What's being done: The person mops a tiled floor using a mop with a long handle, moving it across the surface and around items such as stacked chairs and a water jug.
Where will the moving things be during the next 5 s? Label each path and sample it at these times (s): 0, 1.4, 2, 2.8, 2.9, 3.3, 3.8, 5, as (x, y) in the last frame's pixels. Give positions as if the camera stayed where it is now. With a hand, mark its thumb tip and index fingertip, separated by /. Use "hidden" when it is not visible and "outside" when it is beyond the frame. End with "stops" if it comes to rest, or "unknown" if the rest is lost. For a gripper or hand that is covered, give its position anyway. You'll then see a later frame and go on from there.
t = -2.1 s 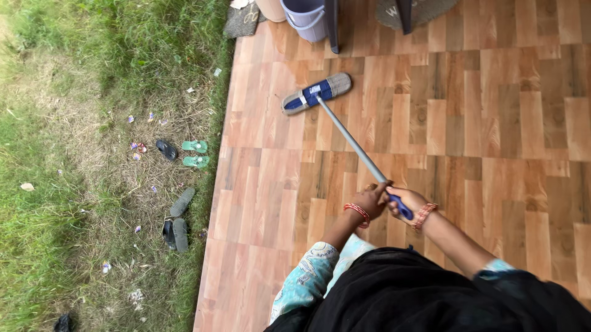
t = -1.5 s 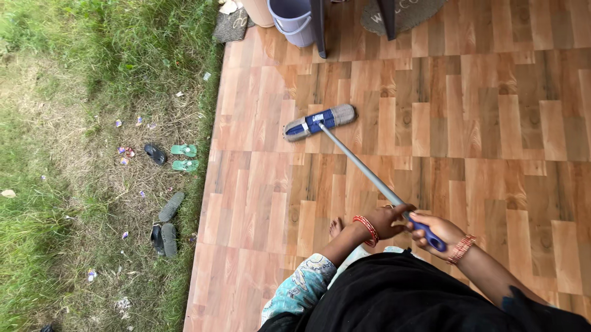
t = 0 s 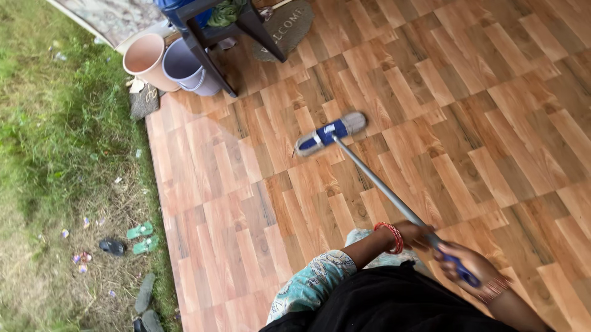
long-handled flat mop with blue and grey head: (374, 179) (438, 168) (434, 142) (417, 63) (408, 66) (400, 62) (452, 1) outside
left hand: (435, 226)/(433, 239) (455, 222)/(449, 229) (415, 225)/(408, 189) (378, 133)/(375, 109) (361, 134)/(359, 109) (347, 121)/(343, 100) (399, 76)/(394, 63) (411, 2)/outside
right hand: (445, 246)/(438, 247) (449, 235)/(439, 237) (392, 193)/(388, 205) (373, 116)/(366, 129) (359, 121)/(351, 129) (337, 118)/(336, 123) (402, 64)/(402, 51) (417, 0)/outside

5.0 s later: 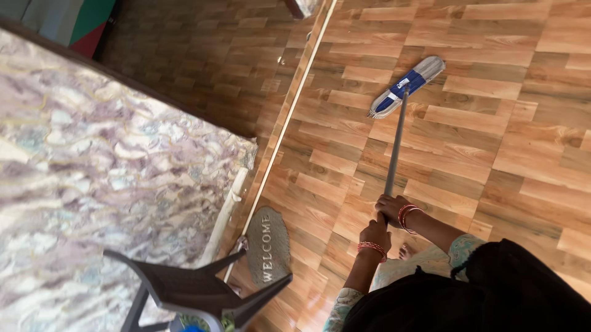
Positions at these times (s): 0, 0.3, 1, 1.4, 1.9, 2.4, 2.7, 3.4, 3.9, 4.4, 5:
long-handled flat mop with blue and grey head: (398, 138) (381, 152) (395, 124) (425, 78) (441, 61) (471, 54) (468, 76) (482, 157) (500, 138) (514, 222) (513, 110)
left hand: (388, 234)/(375, 213) (343, 243)/(341, 226) (357, 207)/(355, 188) (404, 165)/(398, 143) (426, 146)/(417, 123) (464, 136)/(465, 127) (469, 146)/(475, 134) (448, 236)/(469, 229) (463, 229)/(478, 195) outside (488, 210)/(506, 179)
right hand: (386, 217)/(381, 211) (348, 227)/(344, 220) (365, 197)/(361, 189) (404, 152)/(400, 145) (421, 133)/(417, 123) (464, 112)/(463, 118) (479, 137)/(473, 141) (464, 239)/(456, 237) (484, 205)/(476, 211) (525, 321)/(517, 320) (493, 183)/(482, 184)

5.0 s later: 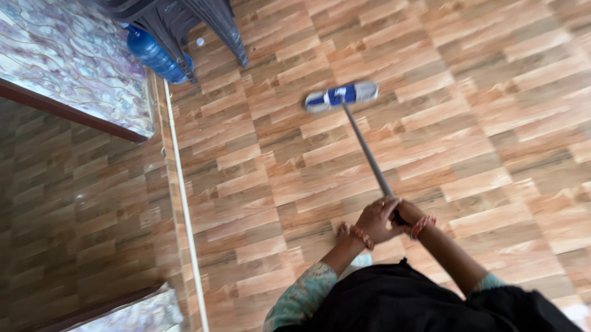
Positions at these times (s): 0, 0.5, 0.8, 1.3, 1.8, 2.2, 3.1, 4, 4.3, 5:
long-handled flat mop with blue and grey head: (364, 147) (361, 132) (361, 122) (350, 66) (365, 59) (337, 35) (317, 17) outside outside outside
left hand: (409, 231)/(400, 199) (405, 225)/(404, 196) (407, 203)/(407, 179) (392, 126)/(386, 110) (423, 108)/(419, 94) (379, 82)/(379, 66) (355, 38)/(359, 27) outside outside outside
right hand: (392, 201)/(387, 206) (400, 206)/(393, 204) (401, 195)/(395, 192) (382, 124)/(377, 126) (412, 113)/(408, 119) (371, 80)/(369, 85) (364, 69)/(363, 75) (371, 4)/(371, 10) outside/(420, 1) outside/(324, 2)

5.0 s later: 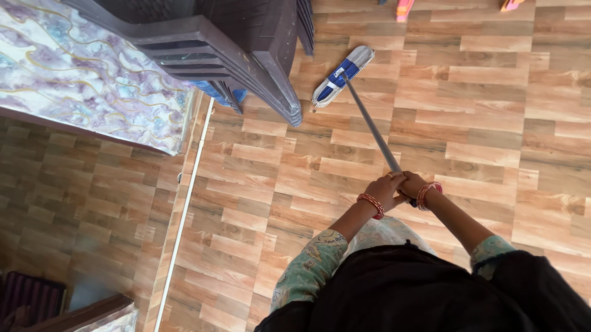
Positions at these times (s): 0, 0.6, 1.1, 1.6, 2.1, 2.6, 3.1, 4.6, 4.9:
long-handled flat mop with blue and grey head: (369, 122) (413, 174) (373, 134) (351, 100) (407, 148) (436, 175) (409, 87) (431, 265) (435, 261)
left hand: (410, 201)/(406, 178) (510, 291)/(518, 259) (428, 227)/(433, 203) (389, 178)/(389, 160) (482, 257)/(487, 231) (487, 311)/(499, 291) (417, 165)/(426, 147) outside outside
right hand: (395, 183)/(395, 182) (493, 274)/(498, 279) (414, 217)/(416, 220) (382, 166)/(381, 162) (473, 234)/(469, 236) (480, 283)/(476, 286) (422, 150)/(415, 150) outside outside

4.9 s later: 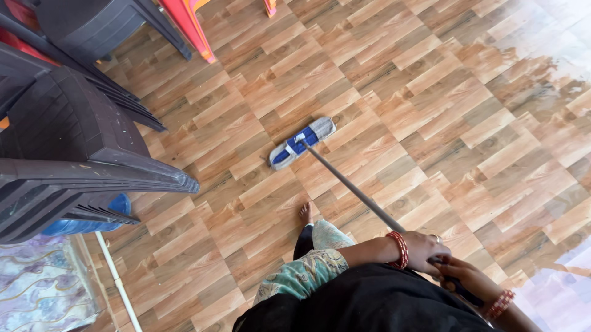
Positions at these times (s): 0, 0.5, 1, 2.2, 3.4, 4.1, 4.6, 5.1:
long-handled flat mop with blue and grey head: (358, 193) (290, 112) (315, 135) (337, 93) (345, 165) (307, 272) (314, 262) (355, 194)
left hand: (441, 280)/(446, 261) (328, 166)/(333, 153) (353, 185)/(353, 170) (366, 167)/(353, 149) (357, 253)/(348, 223) outside outside (345, 289)/(342, 262)
right hand: (441, 266)/(432, 263) (333, 156)/(331, 159) (363, 181)/(359, 182) (357, 146)/(354, 151) (340, 223)/(339, 233) outside (274, 324)/(271, 329) (335, 260)/(334, 266)

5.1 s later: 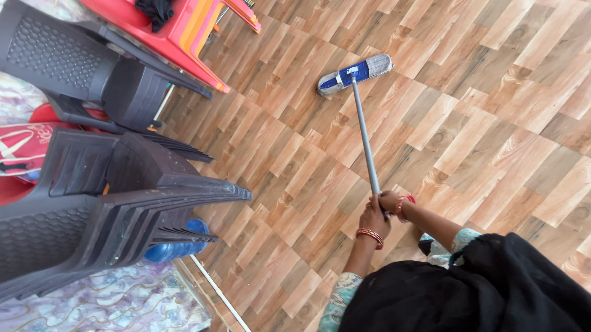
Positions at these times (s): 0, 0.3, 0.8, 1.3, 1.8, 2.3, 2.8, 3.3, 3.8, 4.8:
long-handled flat mop with blue and grey head: (363, 129) (362, 138) (349, 208) (361, 147) (364, 130) (349, 209) (364, 160) (373, 133) (351, 211) (378, 120)
left hand: (385, 217)/(374, 193) (378, 234)/(369, 209) (343, 309)/(332, 277) (372, 237)/(363, 213) (377, 221)/(371, 200) (338, 311)/(326, 277) (369, 259)/(361, 231) (387, 223)/(377, 201) (336, 311)/(326, 277) (386, 219)/(381, 195)
right hand: (369, 196)/(373, 204) (363, 210)/(365, 218) (333, 273)/(332, 283) (358, 214)/(358, 222) (362, 201)/(367, 211) (330, 277)/(328, 285) (355, 234)/(358, 244) (372, 201)/(373, 212) (330, 275)/(331, 283) (375, 197)/(376, 205)

